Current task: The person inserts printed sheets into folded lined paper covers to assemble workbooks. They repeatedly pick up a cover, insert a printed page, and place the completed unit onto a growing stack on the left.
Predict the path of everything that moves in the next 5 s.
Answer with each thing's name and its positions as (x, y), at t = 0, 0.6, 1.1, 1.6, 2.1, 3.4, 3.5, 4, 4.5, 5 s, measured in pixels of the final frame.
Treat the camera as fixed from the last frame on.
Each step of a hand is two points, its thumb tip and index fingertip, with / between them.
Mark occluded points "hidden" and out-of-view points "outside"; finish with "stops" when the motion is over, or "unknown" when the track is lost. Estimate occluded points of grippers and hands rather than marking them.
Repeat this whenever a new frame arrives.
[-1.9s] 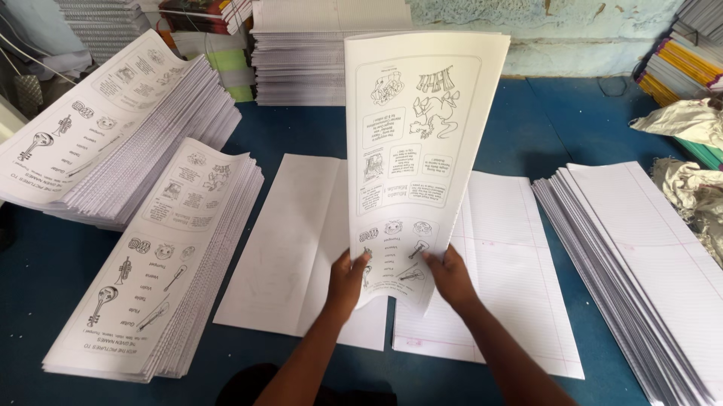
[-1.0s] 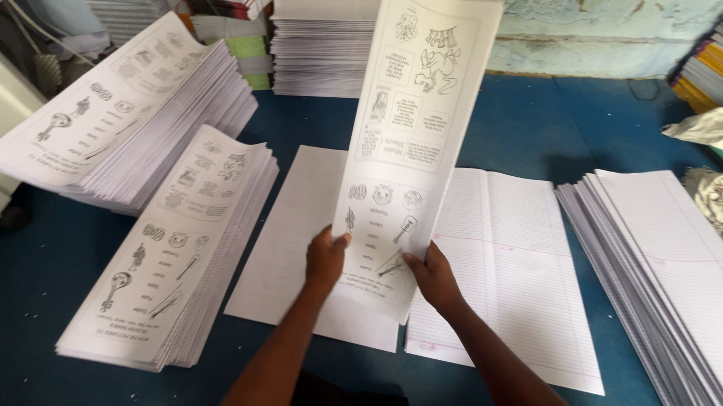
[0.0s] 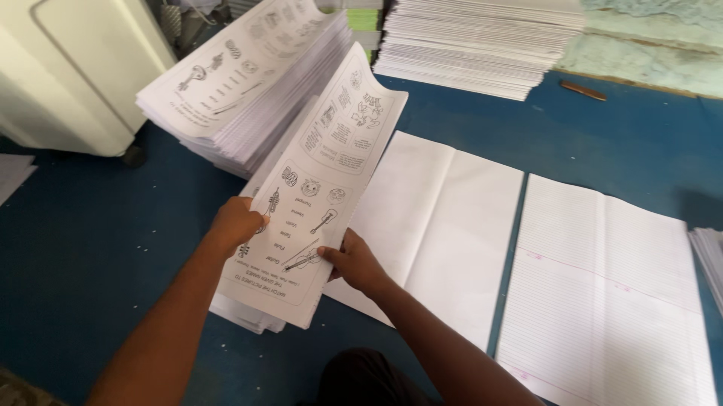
folded booklet with printed cover: (319, 186) (293, 201) (296, 202) (296, 205) (288, 211) stops
left hand: (270, 217)/(270, 211) (257, 235)/(257, 227) (256, 225)/(239, 215) (252, 221)/(246, 223) (282, 212)/(272, 187) (476, 338)/(473, 317) (472, 337)/(469, 317) (464, 331)/(466, 315) (474, 320)/(472, 312) (495, 299)/(491, 319)
right hand: (319, 246)/(324, 237) (301, 263)/(318, 246) (308, 269)/(347, 236) (296, 279)/(342, 240) (335, 253)/(366, 226) (523, 380)/(526, 358) (516, 383)/(520, 361) (522, 365)/(521, 353) (530, 347)/(533, 345) (541, 362)/(545, 348)

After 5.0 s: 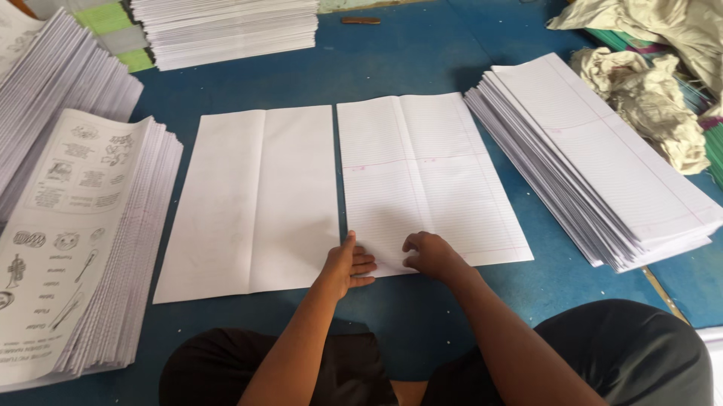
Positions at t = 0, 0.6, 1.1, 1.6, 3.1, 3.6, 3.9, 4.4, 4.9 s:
folded lined paper section: (593, 138) (593, 138) (593, 138) (605, 147) (580, 163) (575, 163) (558, 150) (496, 159) (472, 174)
creased lined paper sheet: (423, 177) (427, 194) (434, 199) (440, 199) (447, 194) (444, 194) (443, 191) (437, 189) (435, 192)
left hand: (353, 230)/(365, 250) (370, 259)/(371, 268) (375, 268)/(374, 280) (375, 264)/(373, 279) (376, 264)/(375, 279) (377, 265)/(375, 278) (378, 264)/(376, 273) stops
right hand: (405, 261)/(406, 249) (482, 216)/(490, 206) (590, 216)/(609, 202) (611, 209)/(617, 207) (607, 206)/(635, 216) (619, 195)/(615, 204) (603, 182)/(602, 172) (538, 188)/(532, 182) (513, 198)/(508, 188)

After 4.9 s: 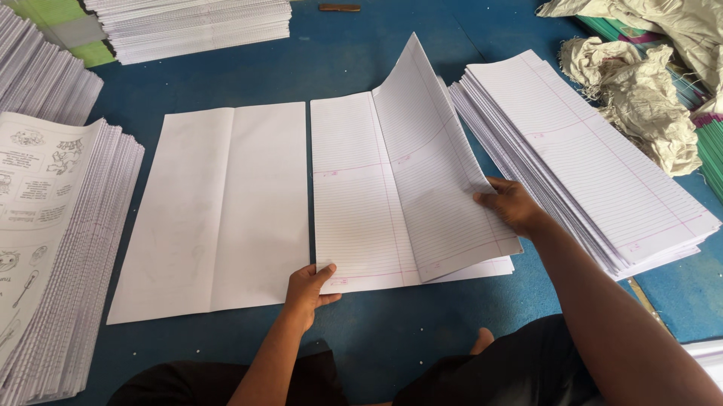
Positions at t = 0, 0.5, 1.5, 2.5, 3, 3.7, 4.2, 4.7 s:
folded lined paper section: (441, 169) (441, 172) (441, 175) (439, 182) (471, 210) hidden hidden hidden
creased lined paper sheet: (390, 189) (390, 190) (390, 187) (388, 188) (423, 181) (442, 183) (443, 183) (437, 180)
left hand: (333, 265)/(338, 272) (335, 263)/(338, 272) (335, 263)/(338, 272) (388, 237)/(395, 234) (453, 242)/(454, 250) (437, 252)/(434, 251) (411, 261)/(402, 254) (419, 253)/(419, 255)
right hand: (475, 196)/(472, 185) (478, 202)/(477, 189) (478, 204)/(481, 193) (472, 209)/(479, 197) (471, 211)/(477, 206) (472, 216)/(476, 211) (481, 213)/(482, 207) (474, 212)/(474, 209)

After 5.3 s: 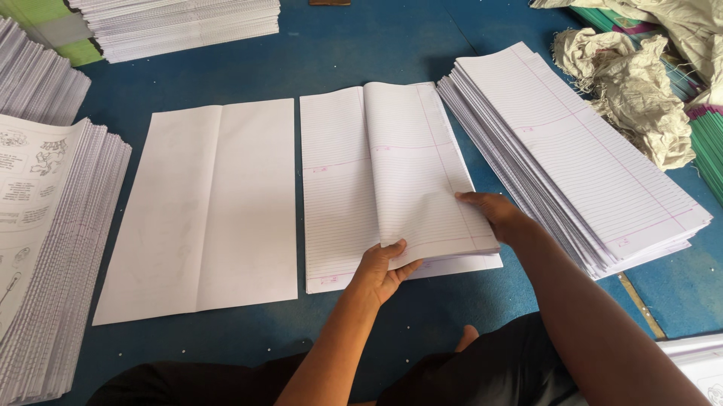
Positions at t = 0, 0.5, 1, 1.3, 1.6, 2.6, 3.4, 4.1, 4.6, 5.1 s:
creased lined paper sheet: (420, 169) (420, 176) (384, 155) (328, 160) (293, 175) (287, 197) (287, 199) (290, 199) (287, 205) (304, 207)
cover sheet printed on one side: (209, 203) (209, 203) (209, 203) (209, 203) (209, 203) (224, 212) (218, 216) (211, 212) (224, 193) (263, 190)
left hand: (404, 240)/(408, 241) (403, 249)/(400, 250) (365, 238)/(367, 237) (299, 250)/(305, 251) (213, 262)/(219, 259) (139, 298)/(110, 298) (119, 283)/(105, 293) (165, 263)/(161, 280) (210, 265)/(215, 262) (249, 268)/(253, 267)
right hand: (457, 195)/(464, 205) (447, 218)/(456, 221) (418, 208)/(425, 199) (365, 216)/(367, 208) (327, 232)/(331, 225) (323, 253)/(329, 246) (325, 254)/(332, 247) (327, 253)/(336, 247) (307, 252)/(316, 244) (301, 256)/(306, 250)

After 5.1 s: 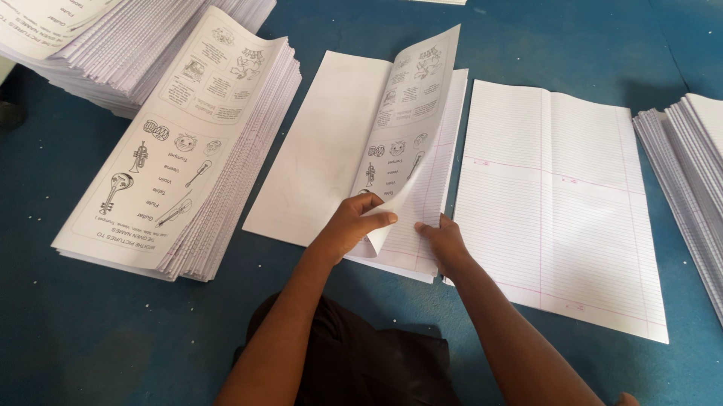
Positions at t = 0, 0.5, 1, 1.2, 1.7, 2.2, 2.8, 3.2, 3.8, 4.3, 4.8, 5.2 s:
cover sheet printed on one side: (404, 152) (404, 163) (407, 169) (405, 168) (405, 167) (408, 164) (407, 154) (416, 166) (436, 139) (468, 91) (494, 73) (507, 84)
left hand: (393, 217)/(391, 217) (409, 229)/(408, 238) (382, 200)/(375, 204) (347, 201)/(337, 203) (354, 207)/(354, 213) (372, 210)/(374, 210) (360, 196)/(365, 201) (381, 220)/(380, 222) (387, 180)/(394, 181) (423, 94)/(432, 91) (432, 120)/(442, 116) (428, 170)/(435, 159)
right hand: (418, 223)/(419, 219) (423, 218)/(419, 221) (418, 225)/(417, 228) (418, 226)/(419, 228) (423, 230)/(422, 228) (421, 225)/(420, 227) (453, 177)/(434, 189) (437, 202)/(434, 204) (462, 206)/(456, 192) (489, 186)/(486, 170) (522, 132)/(525, 115) (509, 173)/(510, 153)

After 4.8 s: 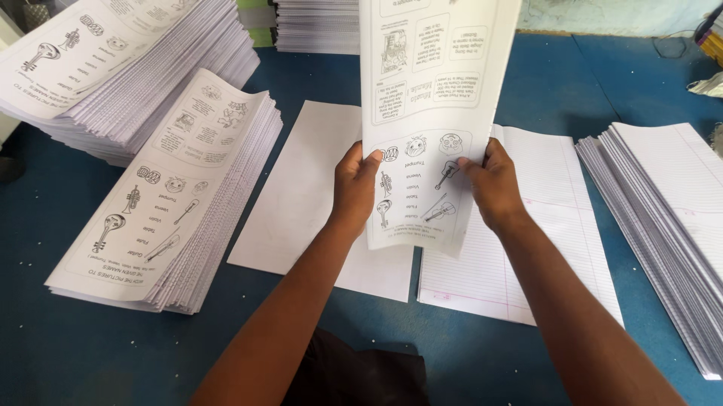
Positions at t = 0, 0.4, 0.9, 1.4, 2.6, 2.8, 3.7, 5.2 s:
cover sheet printed on one side: (429, 113) (442, 121) (448, 111) (444, 114) (214, 138) (179, 156) (184, 183) (166, 189)
left hand: (380, 153)/(390, 149) (384, 195)/(391, 187) (387, 199)/(395, 190) (389, 215)/(395, 211) (169, 180)/(171, 171) (136, 194)/(141, 184) (134, 217)/(113, 208) (370, 229)/(365, 221)
right hand: (461, 160)/(462, 146) (455, 195)/(456, 178) (457, 196)/(455, 186) (451, 216)/(451, 207) (237, 215)/(252, 191) (198, 236)/(221, 203) (196, 256)/(239, 212) (420, 238)/(417, 229)

